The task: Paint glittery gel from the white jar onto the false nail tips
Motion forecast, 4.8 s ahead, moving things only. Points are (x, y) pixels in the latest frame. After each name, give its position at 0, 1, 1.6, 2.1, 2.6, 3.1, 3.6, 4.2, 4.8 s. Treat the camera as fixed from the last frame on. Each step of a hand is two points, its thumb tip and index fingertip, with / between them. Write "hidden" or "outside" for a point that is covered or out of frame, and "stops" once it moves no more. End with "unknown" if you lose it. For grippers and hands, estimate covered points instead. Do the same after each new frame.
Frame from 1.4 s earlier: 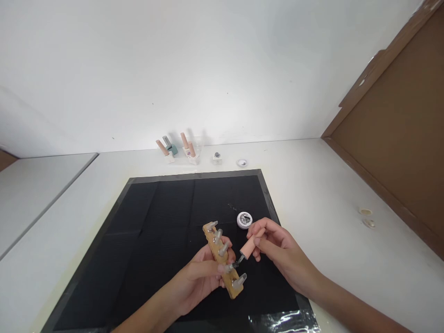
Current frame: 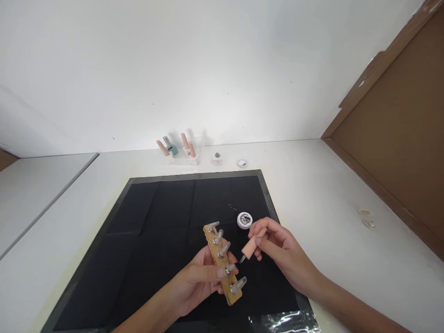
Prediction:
peach-handled nail polish brush: (251, 245) (251, 252) (251, 252) (252, 248) (251, 247) (254, 247) (256, 244) (267, 270) (267, 269)
left hand: (226, 276)/(226, 249) (229, 277)/(227, 250) (230, 278)/(227, 249) (234, 287)/(227, 249) (234, 278)/(227, 250) (232, 274)/(227, 249) stops
right hand: (254, 235)/(253, 239) (260, 249)/(258, 254) (260, 251)/(256, 256) (260, 243)/(260, 248) (258, 240)/(257, 244) (258, 238)/(258, 242) (261, 235)/(262, 239) (243, 266)/(237, 268) (245, 260)/(240, 267)

